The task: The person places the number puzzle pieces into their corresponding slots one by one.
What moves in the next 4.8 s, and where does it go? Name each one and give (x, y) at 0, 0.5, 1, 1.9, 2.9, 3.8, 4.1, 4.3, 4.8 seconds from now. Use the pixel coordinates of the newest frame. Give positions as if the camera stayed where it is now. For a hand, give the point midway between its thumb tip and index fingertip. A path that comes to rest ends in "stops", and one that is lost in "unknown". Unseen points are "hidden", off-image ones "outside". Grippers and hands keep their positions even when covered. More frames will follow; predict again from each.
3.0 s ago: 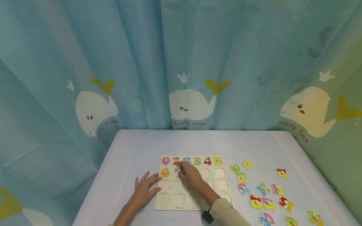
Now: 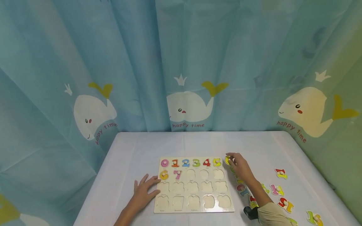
yellow number 8 puzzle piece: (228, 161) (221, 164) (216, 166) (191, 173) stops
green number 9 puzzle piece: (232, 169) (232, 169) (232, 169) (232, 169) hidden (216, 173) (205, 173) stops
right hand: (228, 159) (221, 161) (215, 164) (191, 173) (226, 162) (214, 170) (204, 172) (204, 171) (203, 168)

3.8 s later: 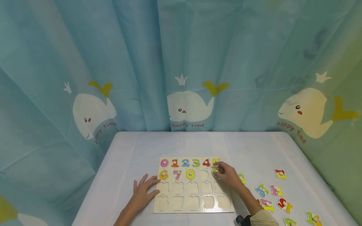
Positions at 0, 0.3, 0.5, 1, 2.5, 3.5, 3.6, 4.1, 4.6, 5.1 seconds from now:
green number 9 puzzle piece: (215, 173) (205, 174) stops
right hand: (214, 170) (204, 172) (204, 171) (203, 169) (205, 165) (282, 173) (286, 174) (286, 176) (283, 178) (279, 183)

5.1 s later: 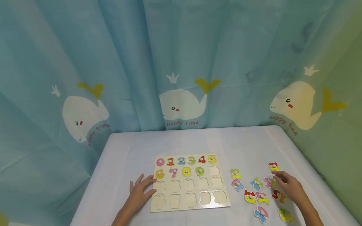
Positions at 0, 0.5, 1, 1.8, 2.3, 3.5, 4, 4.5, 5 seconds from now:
blue and pink number 10 puzzle piece: (238, 185) (238, 185) (238, 185) (238, 185) (238, 185) (213, 171) stops
right hand: (273, 176) (264, 190) (296, 192) (291, 191) (247, 181) (212, 169) (217, 167) (273, 164) (273, 164)

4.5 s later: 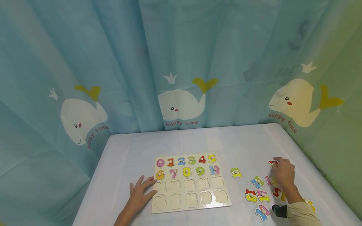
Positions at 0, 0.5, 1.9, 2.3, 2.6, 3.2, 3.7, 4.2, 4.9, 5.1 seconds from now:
yellow and red number 11 puzzle piece: (273, 164) (272, 165) (200, 174) (184, 184) (173, 186) (162, 186) stops
right hand: (273, 162) (273, 162) (199, 171) (182, 180) (171, 184) (159, 185) (157, 185) (169, 174) (223, 171) (244, 173)

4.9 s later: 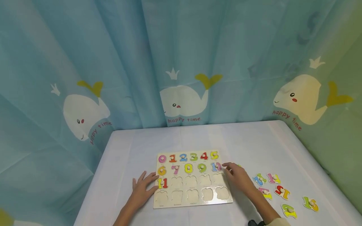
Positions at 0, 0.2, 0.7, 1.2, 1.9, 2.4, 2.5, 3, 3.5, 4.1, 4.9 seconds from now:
green and blue number 12 puzzle piece: (260, 180) (259, 179) (259, 179) (227, 173) (180, 182) (175, 182) stops
right hand: (225, 169) (245, 171) (263, 177) (228, 171) (180, 181) (174, 180) (174, 180) (182, 175) (214, 165) (236, 165) (245, 168)

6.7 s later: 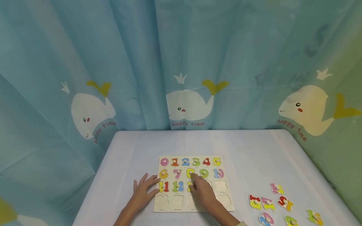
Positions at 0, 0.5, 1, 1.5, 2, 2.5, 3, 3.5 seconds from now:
pink and yellow number 14 puzzle piece: (277, 189) (277, 189) (277, 189) (276, 187) (232, 185) (211, 186) (206, 186) (206, 187)
right hand: (190, 182) (208, 183) (253, 181) (275, 186) (233, 182) (211, 184) (205, 185) (205, 185)

